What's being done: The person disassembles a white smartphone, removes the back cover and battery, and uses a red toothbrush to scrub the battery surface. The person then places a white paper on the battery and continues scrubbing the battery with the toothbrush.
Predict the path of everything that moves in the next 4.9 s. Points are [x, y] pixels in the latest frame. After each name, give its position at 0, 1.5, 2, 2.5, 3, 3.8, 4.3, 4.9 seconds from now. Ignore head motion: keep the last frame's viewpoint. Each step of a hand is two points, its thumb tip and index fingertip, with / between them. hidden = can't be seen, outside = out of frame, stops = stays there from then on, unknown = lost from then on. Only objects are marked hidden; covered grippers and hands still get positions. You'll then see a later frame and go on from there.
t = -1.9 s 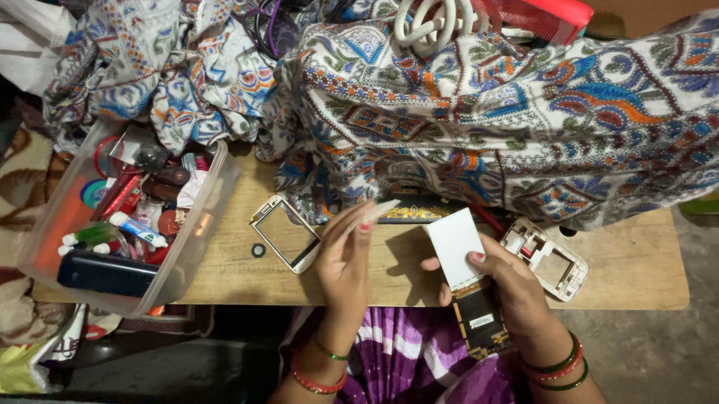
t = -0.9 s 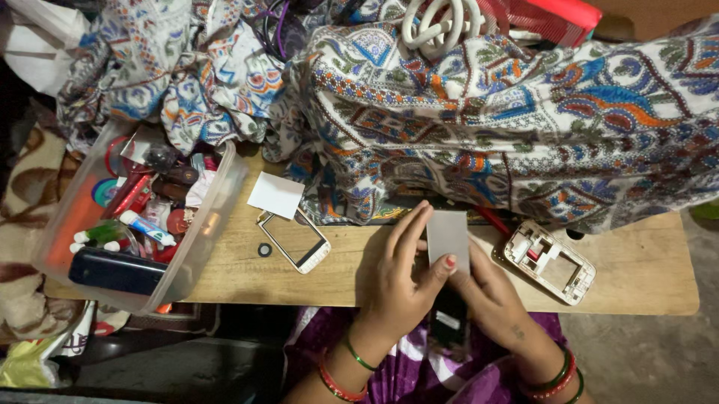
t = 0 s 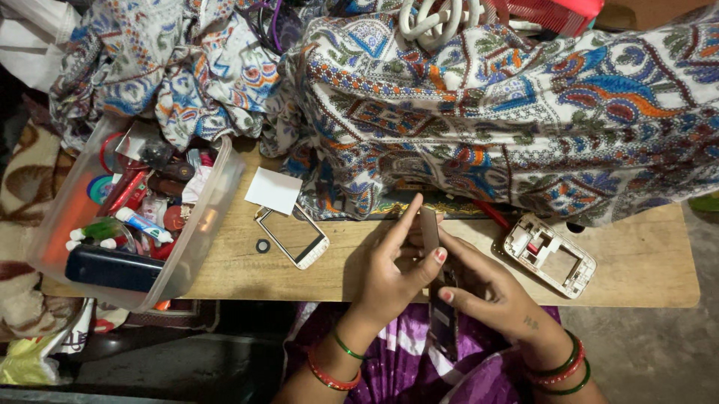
phone circuit board with attached white display: [438, 278] [434, 276] [442, 269] [443, 265] [446, 264] [445, 267] [451, 267] [456, 267]
left hand: [441, 254]/[418, 197] [414, 252]/[399, 192] [405, 251]/[400, 189] [392, 253]/[400, 192] [397, 247]/[400, 193] [440, 261]/[412, 202] [453, 268]/[406, 199] [448, 267]/[405, 197]
right hand: [442, 294]/[440, 230] [453, 268]/[438, 235] [465, 251]/[448, 232] [467, 249]/[448, 228] [473, 245]/[450, 228] [456, 258]/[449, 228] [459, 253]/[446, 223] [471, 237]/[453, 227]

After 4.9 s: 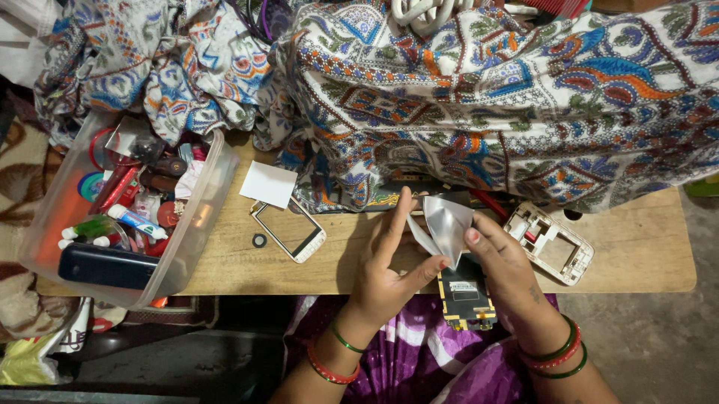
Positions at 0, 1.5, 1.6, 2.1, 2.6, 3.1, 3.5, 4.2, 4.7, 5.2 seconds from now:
left hand: [448, 260]/[403, 190] [441, 258]/[410, 189] [444, 261]/[412, 190] [448, 263]/[424, 195] [456, 267]/[426, 193] [456, 266]/[422, 189] [451, 262]/[418, 188] [446, 266]/[425, 191] [456, 266]/[426, 192] [454, 269]/[422, 187]
right hand: [471, 231]/[453, 220] [454, 255]/[446, 220] [455, 256]/[446, 218] [449, 257]/[446, 214] [450, 258]/[445, 211] [455, 248]/[446, 213] [454, 245]/[445, 219] [446, 257]/[444, 216] [454, 244]/[445, 222] [460, 234]/[451, 233]

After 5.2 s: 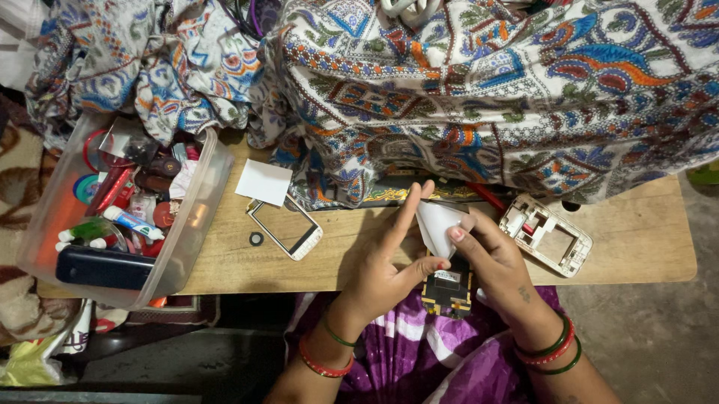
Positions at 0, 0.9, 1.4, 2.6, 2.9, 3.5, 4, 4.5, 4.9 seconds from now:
phone circuit board with attached white display: [445, 257] [443, 258] [412, 222] [405, 220] [405, 220] [403, 217] [415, 231] [413, 239] [415, 245]
left hand: [448, 266]/[414, 183] [410, 218]/[398, 200] [360, 206]/[349, 195] [387, 213]/[385, 190] [386, 213]/[385, 190] [368, 205]/[380, 187] [371, 208]/[360, 180] [371, 220]/[373, 202] [378, 233]/[392, 216]
right hand: [456, 230]/[447, 229] [446, 246]/[433, 204] [458, 244]/[435, 207] [460, 253]/[443, 206] [459, 253]/[444, 213] [456, 238]/[445, 209] [463, 252]/[457, 227] stops

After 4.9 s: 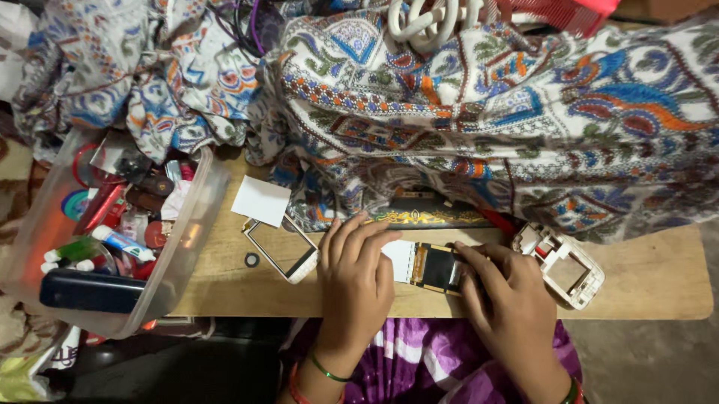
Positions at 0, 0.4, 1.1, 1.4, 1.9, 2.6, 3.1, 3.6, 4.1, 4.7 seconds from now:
phone circuit board with attached white display: [416, 264] [417, 260] [418, 263] [417, 258] [418, 250] [424, 253] [421, 248] [417, 240] stops
left hand: [377, 251]/[392, 233] [379, 248]/[392, 231] [412, 263]/[412, 241] [423, 267]/[412, 237] [429, 279]/[414, 225] [421, 280]/[413, 222] [421, 280]/[412, 218] [411, 271]/[392, 211] [416, 273]/[401, 212] [413, 271]/[400, 211]
right hand: [465, 274]/[463, 244] [465, 269]/[463, 241] [439, 293]/[455, 242] [440, 287]/[463, 230] [442, 282]/[469, 230] [447, 285]/[467, 234] [451, 286]/[478, 227] [468, 272]/[503, 215] [471, 266]/[495, 217] [495, 275]/[512, 242]

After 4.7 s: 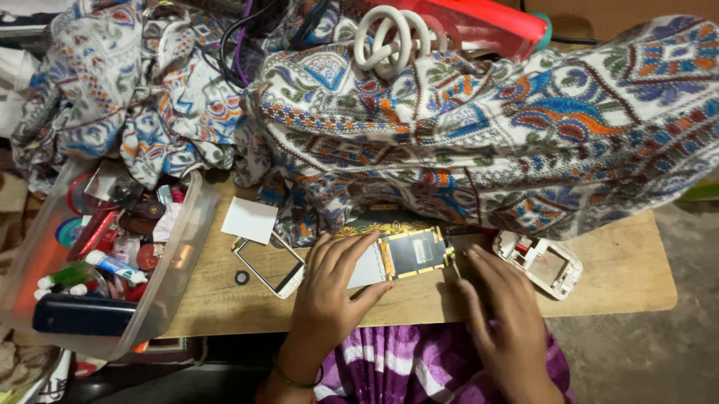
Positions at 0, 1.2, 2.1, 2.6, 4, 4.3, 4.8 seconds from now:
phone circuit board with attached white display: [390, 259] [401, 273] stops
red toothbrush: hidden hidden [550, 312] [584, 291] [579, 211] [643, 191] [640, 223]
paisley patterned cloth cover: [474, 140] [479, 143] [470, 161] [480, 136] [485, 126] [488, 125] [487, 133]
left hand: [389, 287]/[373, 231] [387, 287]/[353, 237] [343, 258]/[342, 242] [292, 212]/[290, 193] [406, 204]/[390, 179] [403, 207]/[379, 175] [381, 229]/[366, 190]
right hand: [464, 285]/[474, 252] [459, 260]/[454, 249] [569, 318]/[557, 295] [590, 315]/[594, 288] [556, 203]/[572, 206] [583, 192]/[591, 200] [597, 255]/[617, 231]

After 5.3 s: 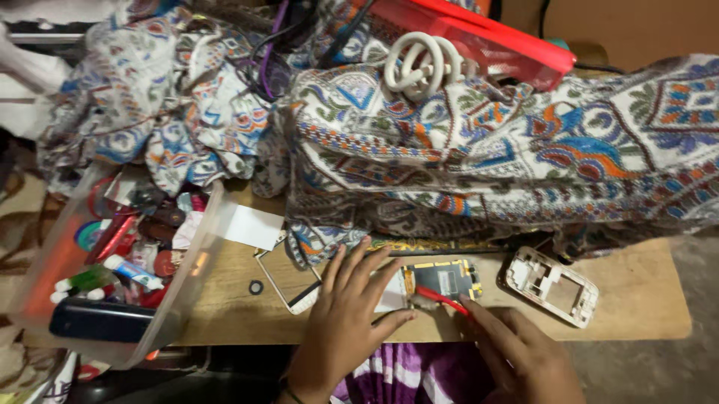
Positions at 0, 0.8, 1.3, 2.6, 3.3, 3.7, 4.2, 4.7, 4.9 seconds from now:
red toothbrush: [463, 311] [440, 303] [443, 322] [444, 290] [446, 295] [438, 307] [459, 302] stops
white phone back housing: [550, 286] [550, 286] [550, 286] [550, 286] [550, 286] [550, 286] [550, 286] [573, 280] [570, 280]
right hand: [481, 344]/[470, 302] [459, 337]/[443, 307] [461, 339]/[452, 303] [484, 339]/[463, 293] [489, 343]/[459, 290] [454, 342]/[441, 302] [459, 322]/[468, 300] [476, 325]/[462, 282] [472, 321]/[471, 295]

